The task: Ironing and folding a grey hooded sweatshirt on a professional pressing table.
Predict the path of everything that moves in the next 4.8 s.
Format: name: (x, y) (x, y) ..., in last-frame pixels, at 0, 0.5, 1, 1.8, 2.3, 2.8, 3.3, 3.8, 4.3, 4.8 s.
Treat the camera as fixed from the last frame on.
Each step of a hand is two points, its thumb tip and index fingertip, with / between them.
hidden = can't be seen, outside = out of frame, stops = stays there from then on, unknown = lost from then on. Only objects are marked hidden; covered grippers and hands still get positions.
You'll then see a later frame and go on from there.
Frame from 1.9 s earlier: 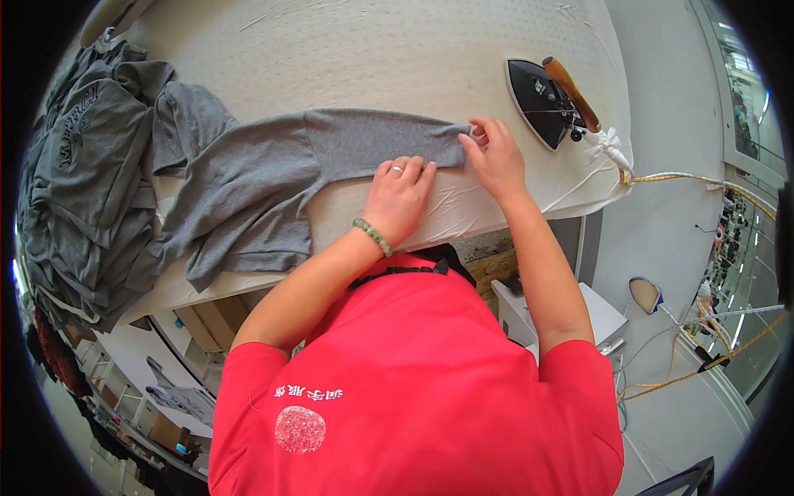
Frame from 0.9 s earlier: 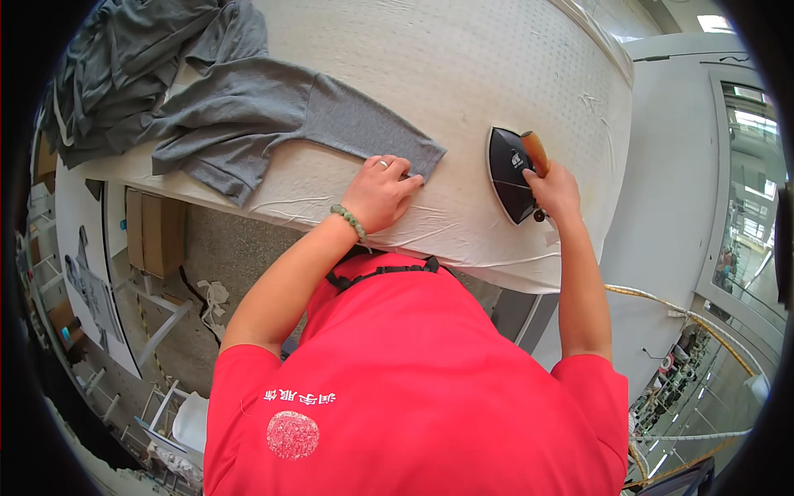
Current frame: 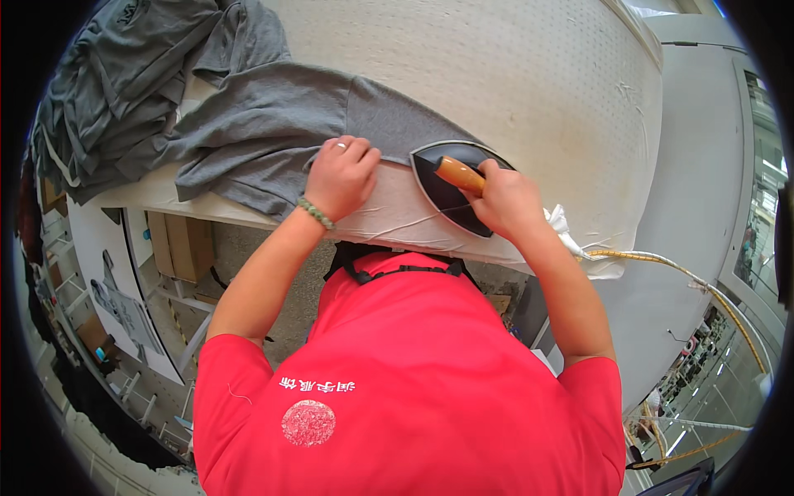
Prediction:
grey hooded sweatshirt: (279, 128) (268, 122) (280, 128) (438, 109) (410, 161) (412, 158) (434, 131) (402, 190) (400, 183) (389, 171)
black steam iron with wooden handle: (457, 184) (377, 138) (550, 161) (570, 139) (559, 150) (575, 154) stops
left hand: (371, 168)/(374, 155) (232, 120)/(230, 107) (228, 108)/(219, 105) (257, 94)/(245, 96) (299, 194)/(299, 190) (305, 211)/(305, 202) (238, 179)/(238, 168) (285, 242)/(284, 233) (296, 245)/(292, 230) (286, 244)/(283, 231)
right hand: (469, 186)/(487, 174) (383, 137)/(406, 130) (565, 150)/(576, 155) (649, 235)/(648, 226) (568, 159)/(593, 136) (473, 202)/(480, 198) (580, 170)/(581, 167) (502, 220)/(505, 219) (499, 202)/(504, 204) (433, 110)/(434, 106)

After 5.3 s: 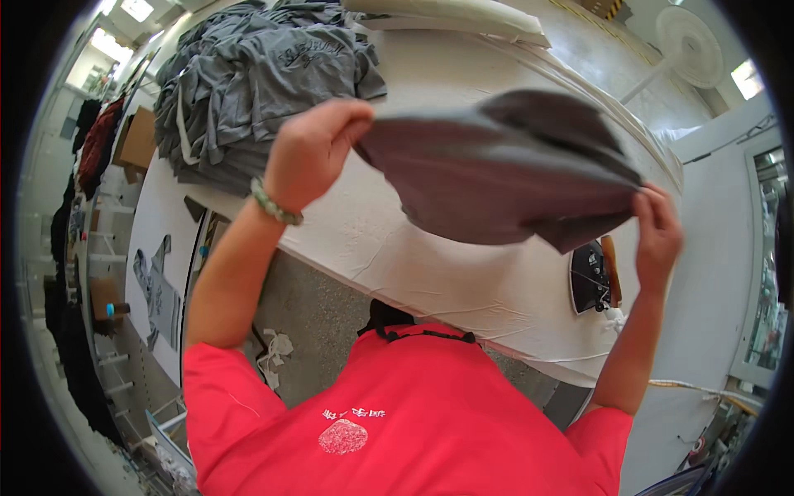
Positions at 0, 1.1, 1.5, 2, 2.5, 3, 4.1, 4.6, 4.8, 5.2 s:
grey hooded sweatshirt: (502, 167) (603, 176) (499, 191) (451, 193) (455, 193) (439, 188) (457, 199) (458, 194) (457, 197) (462, 191)
left hand: (365, 124)/(367, 112) (598, 63)/(603, 67) (489, 96)/(494, 97) (407, 113)/(419, 112) (379, 207)/(385, 201) (384, 264)/(386, 269) (513, 150)/(515, 145) (514, 168)/(515, 162) (514, 170)/(514, 164) (510, 143)/(511, 141)
right hand: (641, 197)/(638, 191) (627, 329)/(623, 330) (453, 261)/(461, 267) (356, 247)/(360, 244) (398, 264)/(402, 252) (481, 259)/(495, 258) (521, 164)/(521, 175) (521, 169)/(526, 175) (512, 188)/(520, 194) (477, 267)/(489, 270)

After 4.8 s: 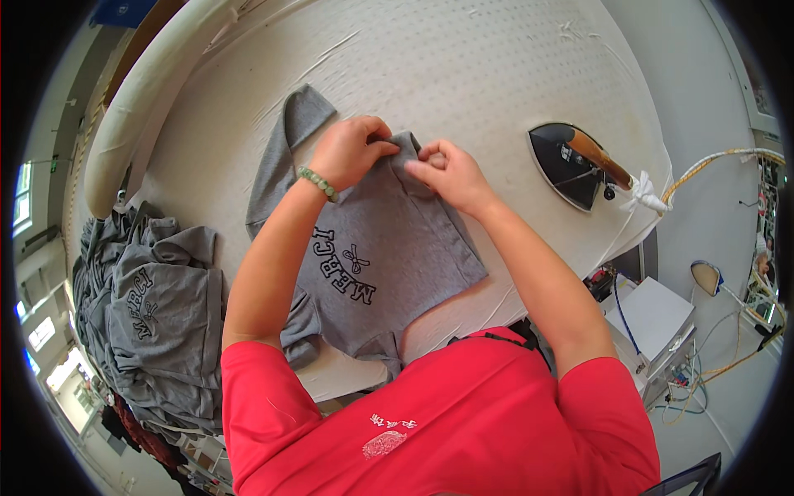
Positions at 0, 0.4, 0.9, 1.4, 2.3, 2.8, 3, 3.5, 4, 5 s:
grey hooded sweatshirt: (375, 248) (374, 252) (380, 262) (392, 256) (369, 248) (370, 252) (370, 252) (373, 248) (372, 243) (374, 250)
left hand: (392, 153)/(383, 142) (356, 144)/(354, 137) (352, 125)/(353, 121) (403, 151)/(397, 143) (456, 186)/(421, 148) (450, 192)/(422, 155) (448, 227)/(427, 189) (459, 236)/(436, 198) unknown
right hand: (411, 174)/(424, 168) (465, 306)/(478, 298) (480, 322)/(492, 309) (464, 247)/(470, 231) (492, 262)/(498, 249) (474, 271)/(475, 256) (477, 237)/(482, 223) (464, 216)/(468, 210) (479, 260)/(484, 252) (430, 233)/(431, 184)

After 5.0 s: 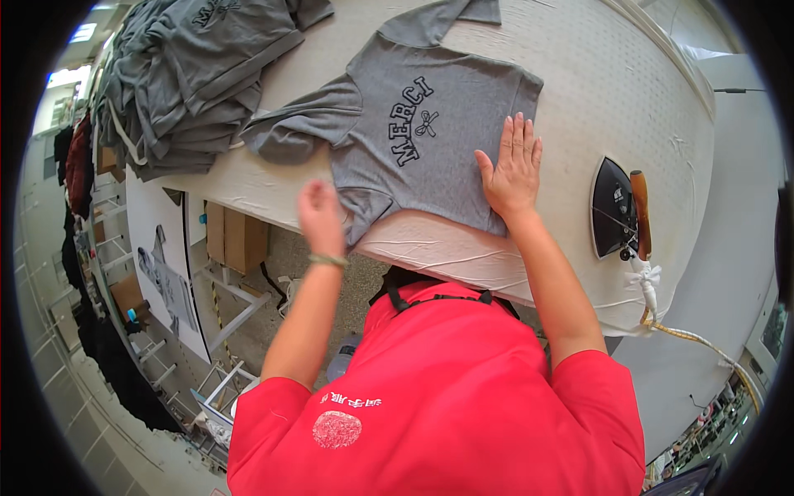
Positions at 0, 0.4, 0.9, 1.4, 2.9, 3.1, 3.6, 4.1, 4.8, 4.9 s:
left hand: (327, 187)/(319, 182) (282, 112)/(263, 115) (343, 225)/(331, 228) (351, 181)/(346, 188) (340, 188)/(336, 143) (342, 186)/(328, 151) (347, 189)/(341, 195) (345, 187)/(334, 198) (349, 187)/(341, 198) (351, 185)/(341, 193)

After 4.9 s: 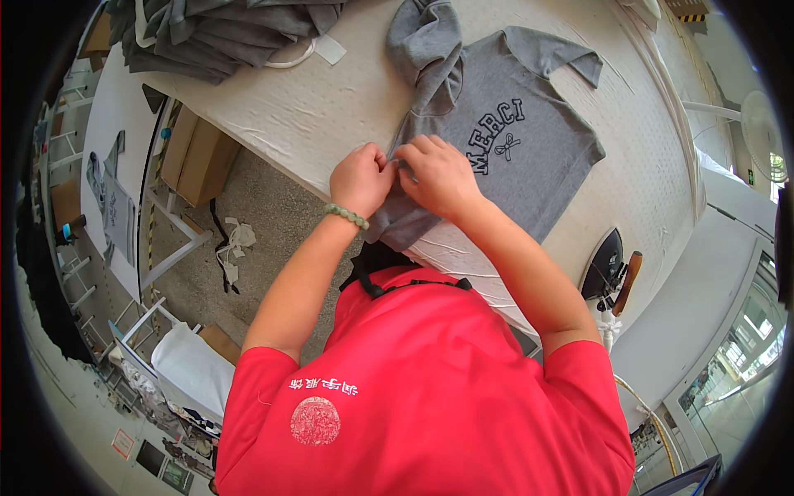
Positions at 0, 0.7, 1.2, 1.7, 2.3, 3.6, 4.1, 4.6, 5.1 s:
left hand: (399, 164)/(383, 168) (381, 167)/(369, 167) (474, 95)/(483, 80) (450, 54)/(442, 58) (465, 55)/(482, 46) (464, 51)/(484, 42) (462, 52)/(484, 42) (460, 52)/(484, 41) (451, 44)/(475, 38)

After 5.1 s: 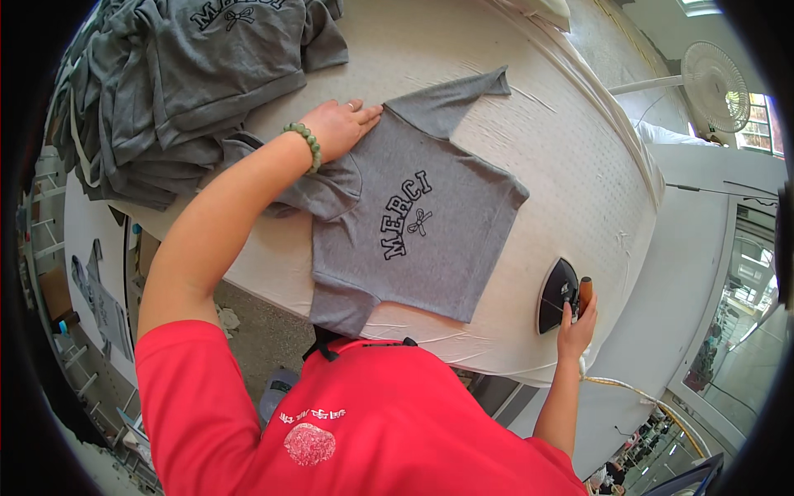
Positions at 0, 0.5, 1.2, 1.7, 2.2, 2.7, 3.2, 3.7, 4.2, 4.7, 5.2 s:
grey hooded sweatshirt: (416, 217) (416, 217) (416, 217) (401, 179) (424, 196) (407, 208) (416, 199) (415, 214) (416, 226) (416, 226) (430, 213)
black steam iron with wooden handle: (563, 295) (442, 191) (348, 148) (371, 261) (294, 281) (339, 291) (361, 273) (389, 294) (508, 327) (484, 316) (477, 268)
left hand: (352, 131)/(375, 115) (365, 129)/(379, 117) (325, 263)/(330, 241) (324, 317)/(309, 301) (330, 329)/(328, 328) (313, 324)/(308, 316) (331, 271)/(320, 277) (318, 322)/(313, 327) (454, 286)/(465, 252) (489, 229)/(508, 194) (510, 191)/(516, 184)
right hand: (568, 304)/(596, 295) (466, 179)/(486, 177) (375, 130)/(401, 123) (411, 248)/(427, 224) (340, 252)/(356, 236) (387, 284)/(382, 253) (404, 257)/(415, 232) (415, 294)/(417, 269) (516, 329)/(529, 308) (473, 340)/(494, 312) (471, 300)/(487, 272)

